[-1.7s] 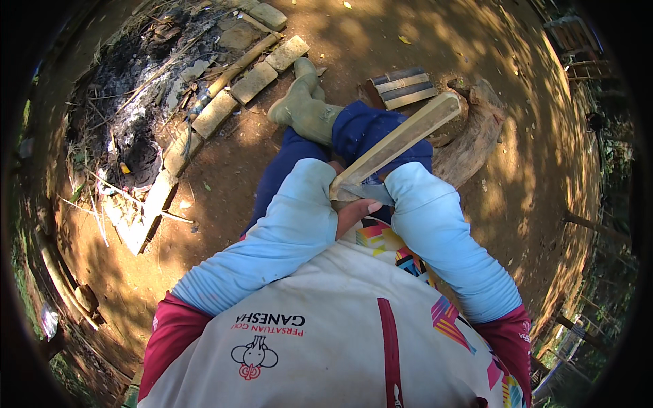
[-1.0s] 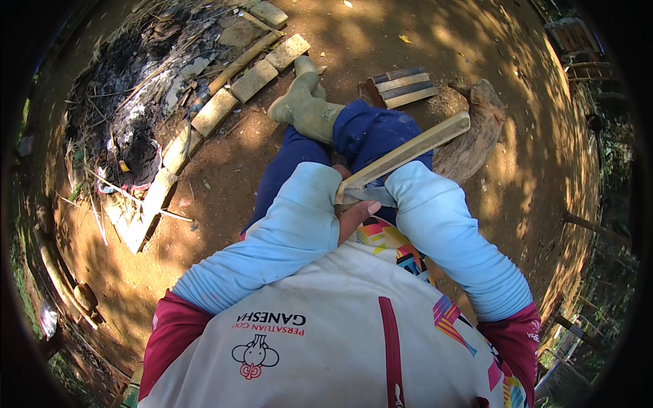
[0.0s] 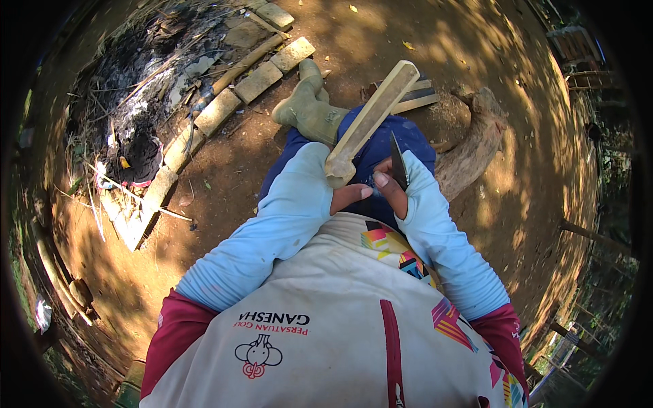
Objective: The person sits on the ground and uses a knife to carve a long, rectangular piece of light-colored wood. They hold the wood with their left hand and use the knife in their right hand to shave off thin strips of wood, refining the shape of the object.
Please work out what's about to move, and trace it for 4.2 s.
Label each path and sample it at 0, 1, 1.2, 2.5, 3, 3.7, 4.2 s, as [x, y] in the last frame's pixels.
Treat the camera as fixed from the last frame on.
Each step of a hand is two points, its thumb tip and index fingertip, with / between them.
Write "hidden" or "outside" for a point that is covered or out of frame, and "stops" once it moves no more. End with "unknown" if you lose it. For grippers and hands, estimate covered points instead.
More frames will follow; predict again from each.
carved light-colored bamboo piece: [364, 128] [355, 111] [362, 110] [379, 122] [388, 128] [420, 148] [448, 175]
small carving knife: [398, 165] [409, 135] [408, 158] [405, 156] [397, 163] [398, 239] [382, 268]
left hand: [365, 194]/[329, 165] [362, 192]/[332, 157] [366, 196]/[338, 155] [386, 217]/[371, 152] [396, 229]/[379, 164] [393, 241]/[369, 193] [399, 270]/[379, 213]
right hand: [375, 179]/[380, 172] [379, 157]/[382, 148] [373, 171]/[368, 153] [410, 172]/[410, 166] [416, 173]/[416, 160] [424, 222]/[410, 202] [399, 249]/[400, 233]

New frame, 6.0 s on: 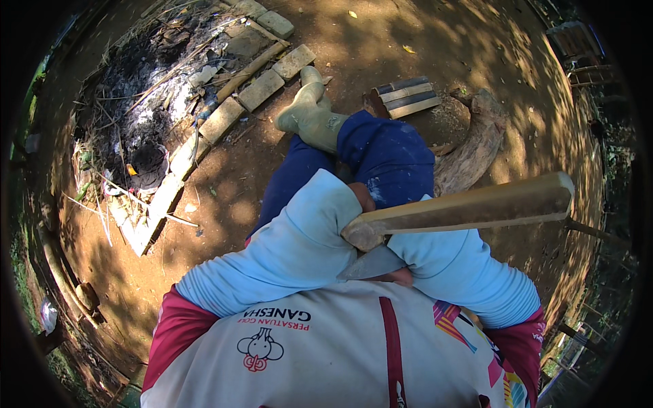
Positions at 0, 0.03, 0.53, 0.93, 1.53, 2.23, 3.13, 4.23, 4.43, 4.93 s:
carved light-colored bamboo piece: [439, 212] [439, 212] [434, 212] [424, 200] [383, 136] [381, 134] [378, 138] [395, 176] [396, 179] [409, 191]
small carving knife: [375, 264] [376, 264] [376, 256] [374, 241] [428, 171] [408, 154] [351, 226] [347, 244] [347, 245] [352, 248]
left hand: [381, 243]/[371, 224] [382, 243]/[372, 224] [383, 238]/[363, 223] [395, 252]/[357, 221] [384, 226]/[343, 184] [374, 218]/[339, 170] [363, 277]/[346, 185] [356, 282]/[355, 211] [357, 283]/[356, 214] [362, 283]/[362, 224]
right hand: [383, 250]/[364, 232] [383, 251]/[364, 232] [380, 251]/[362, 229] [382, 250]/[370, 227] [392, 187]/[391, 175] [372, 178]/[375, 170] [369, 244]/[371, 216] [367, 263]/[366, 235] [367, 264]/[367, 237] [368, 269]/[369, 239]

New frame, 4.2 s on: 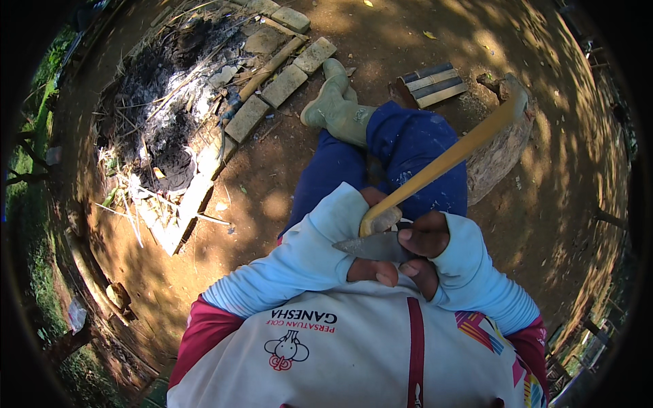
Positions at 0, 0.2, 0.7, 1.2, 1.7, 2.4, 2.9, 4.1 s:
carved light-colored bamboo piece: [428, 173] [429, 177] [443, 189] [447, 193] [440, 190] [428, 175] [429, 178] [457, 220]
small carving knife: [380, 247] [380, 248] [385, 251] [386, 253] [381, 245] [373, 233] [383, 249] [398, 261]
left hand: [389, 285]/[388, 211] [390, 286]/[389, 214] [395, 285]/[395, 224] [390, 286]/[398, 227] [390, 261]/[388, 218] [396, 259]/[384, 215] [399, 281]/[384, 212] [394, 295]/[401, 228]
right hand: [400, 266]/[400, 237] [400, 266]/[400, 239] [401, 271]/[403, 242] [404, 273]/[404, 243] [398, 268]/[400, 239] [389, 259]/[392, 235] [400, 272]/[402, 241] [415, 285]/[419, 252]

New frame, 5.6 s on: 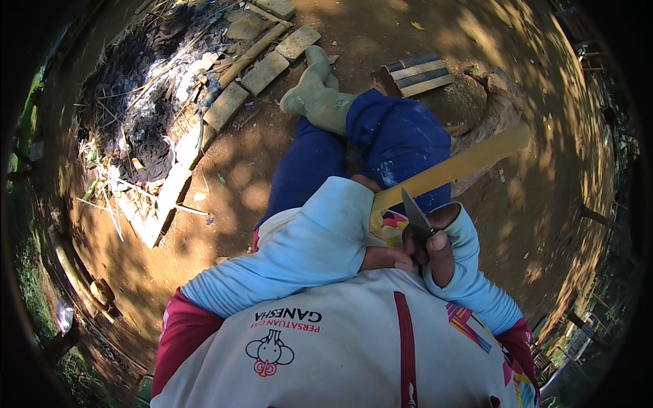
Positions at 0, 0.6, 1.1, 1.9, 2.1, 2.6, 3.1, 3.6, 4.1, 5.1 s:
carved light-colored bamboo piece: [434, 176] [421, 155] [379, 119] [329, 115] [332, 115] [326, 113] [366, 109] [402, 117] [424, 131] [394, 123]
small carving knife: [418, 221] [431, 211] [421, 195] [425, 191] [425, 191] [404, 226] [376, 247] [377, 252] [379, 258] [372, 240]
left hand: [397, 280]/[386, 198] [399, 266]/[367, 170] [385, 210]/[359, 149] [373, 170]/[338, 115] [370, 169]/[336, 115] [369, 244]/[360, 133] [349, 331]/[367, 153] [361, 313]/[372, 168] [354, 336]/[388, 192] [354, 250]/[367, 192]
right hand: [435, 241]/[415, 224] [451, 227]/[430, 216] [445, 211]/[418, 202] [445, 202]/[422, 196] [447, 201]/[423, 194] [410, 253]/[412, 215] [392, 274]/[396, 235] [396, 281]/[398, 242] [398, 288]/[402, 248] [394, 272]/[395, 239]

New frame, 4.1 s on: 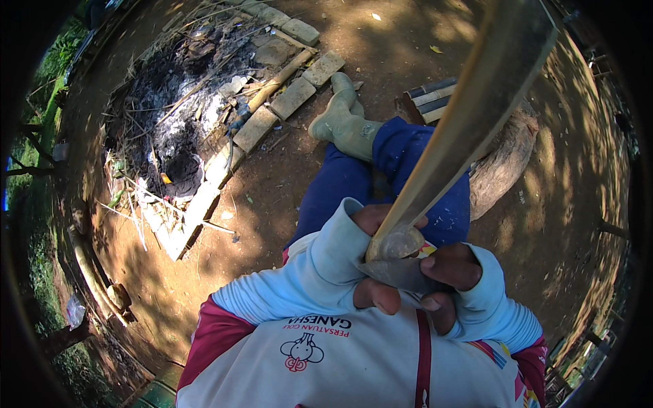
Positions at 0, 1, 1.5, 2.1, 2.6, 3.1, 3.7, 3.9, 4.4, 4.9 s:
carved light-colored bamboo piece: [441, 163] [416, 155] [388, 147] [378, 137] [380, 137] [390, 138] [418, 144] [445, 144] [411, 178] [418, 82]
small carving knife: [402, 273] [396, 258] [389, 248] [393, 248] [450, 181] [437, 179] [446, 190] [544, 141] [513, 161] [475, 175]
left hand: [378, 338]/[410, 215] [381, 264]/[392, 216] [382, 246]/[386, 201] [402, 282]/[382, 199] [406, 299]/[386, 188] [409, 294]/[398, 189] [424, 278]/[407, 195] [436, 252]/[410, 196] [348, 196]/[358, 155] [441, 120]/[430, 104]
right hand: [417, 301]/[422, 264] [414, 286]/[415, 256] [407, 278]/[409, 249] [414, 277]/[417, 249] [404, 218]/[426, 192] [407, 209]/[419, 186] [425, 222]/[433, 193] [500, 157]/[508, 129] [485, 189]/[489, 164] [435, 181]/[438, 173]

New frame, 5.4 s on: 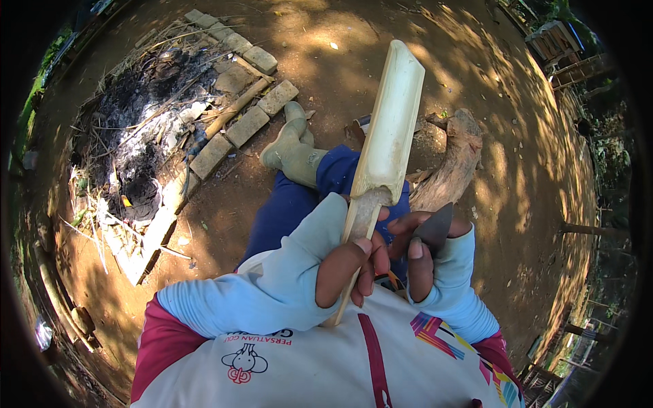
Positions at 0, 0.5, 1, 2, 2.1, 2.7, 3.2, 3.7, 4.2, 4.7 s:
carved light-colored bamboo piece: [380, 178] [381, 196] [393, 196] [470, 178] [465, 168] [473, 162] stops
small carving knife: [433, 231] hidden hidden [468, 200] [474, 196] [472, 176] stops
left hand: [365, 237]/[380, 219] [369, 276]/[373, 259] [370, 283]/[372, 262] [450, 189]/[446, 200] [447, 180]/[441, 191] [454, 174]/[447, 176] stops
right hand: [413, 245]/[417, 224] [388, 262]/[394, 211] [403, 222]/[379, 246] [470, 198]/[467, 197] [470, 202]/[473, 195] [484, 170]/[469, 171] [472, 184]/[474, 175] [466, 194]/[476, 171] [463, 194]/[476, 170] [469, 184]/[476, 175]

